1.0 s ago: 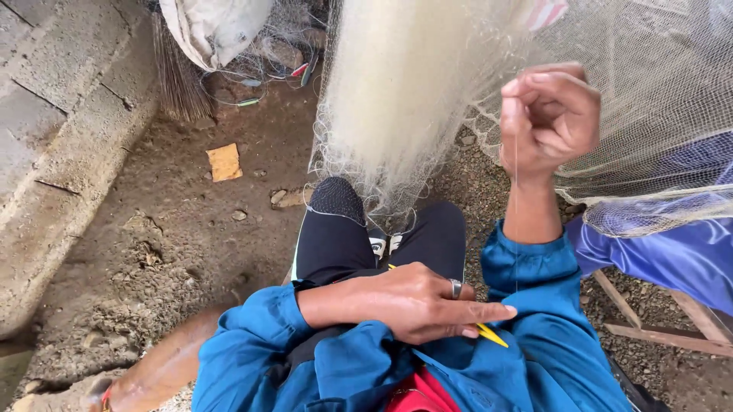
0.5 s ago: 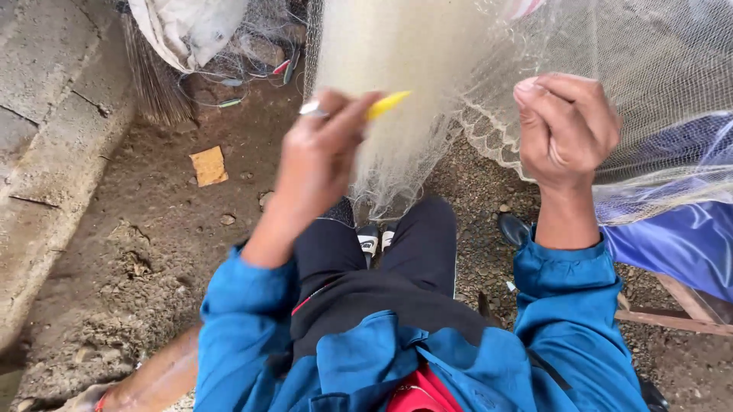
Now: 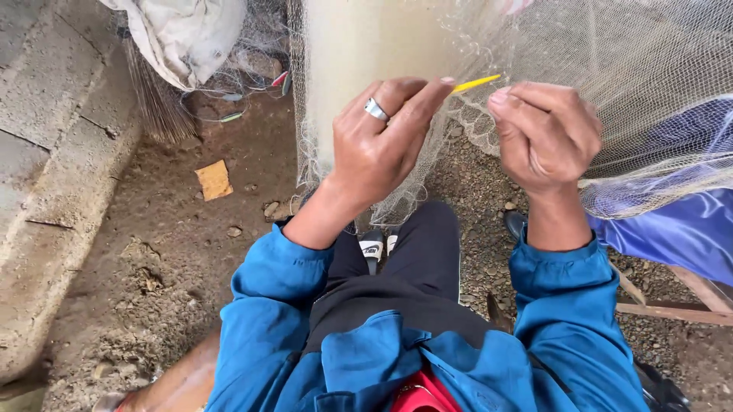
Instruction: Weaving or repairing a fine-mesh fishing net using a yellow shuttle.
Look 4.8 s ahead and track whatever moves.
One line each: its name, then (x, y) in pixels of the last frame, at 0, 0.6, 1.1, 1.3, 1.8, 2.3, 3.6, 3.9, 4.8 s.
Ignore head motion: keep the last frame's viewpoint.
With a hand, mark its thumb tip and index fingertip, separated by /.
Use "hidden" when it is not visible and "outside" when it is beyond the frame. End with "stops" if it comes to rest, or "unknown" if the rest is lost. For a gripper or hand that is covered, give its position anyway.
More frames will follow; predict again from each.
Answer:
yellow netting shuttle: (447, 92) (553, 116) (293, 252) (242, 256) (394, 232) (399, 226) (521, 72) (539, 24) (416, 78)
fine-mesh fishing net: (498, 80) (490, 67) (483, 58) (486, 59) (497, 62) (495, 68) (497, 40) (601, 81) (494, 59)
left hand: (435, 97)/(449, 75) (544, 111)/(563, 104) (300, 260)/(283, 234) (244, 244)/(250, 239) (384, 243)/(408, 211) (383, 233)/(406, 207) (501, 78)/(515, 57) (508, 55)/(538, 22) (460, 74)/(472, 62)
right hand: (498, 92)/(496, 98) (482, 94)/(493, 87) (481, 65)/(474, 71) (490, 70)/(486, 68) (497, 85)/(495, 82) (496, 77)/(500, 81) (479, 94)/(489, 95) (498, 93)/(504, 90) (519, 69)/(518, 69)

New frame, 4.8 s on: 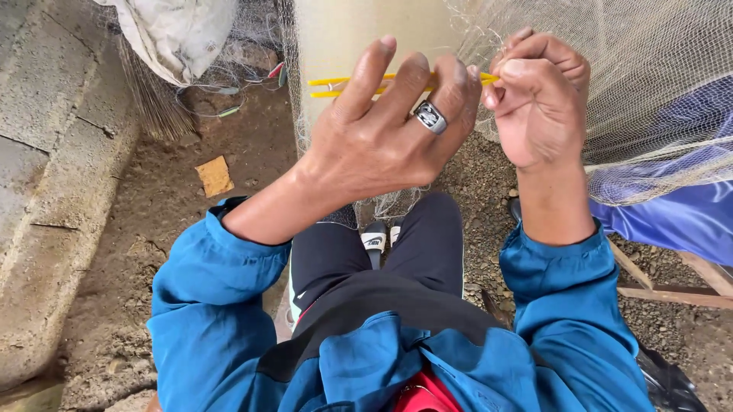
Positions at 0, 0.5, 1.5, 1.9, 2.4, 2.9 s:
yellow netting shuttle: (403, 82) (390, 102) (445, 212) (422, 214) (445, 102) (459, 95)
fine-mesh fishing net: (487, 57) (487, 69) (484, 61) (488, 66) (498, 70) (510, 67)
left hand: (449, 77)/(461, 64) (447, 128)/(460, 120) (431, 218)/(450, 184) (404, 219)/(426, 188) (433, 102)/(457, 83) (446, 100)/(475, 82)
right hand: (514, 66)/(512, 67) (507, 74)/(508, 77) (475, 85)/(480, 89) (516, 82)/(513, 88) (523, 84)/(523, 80) (526, 88)/(524, 85)

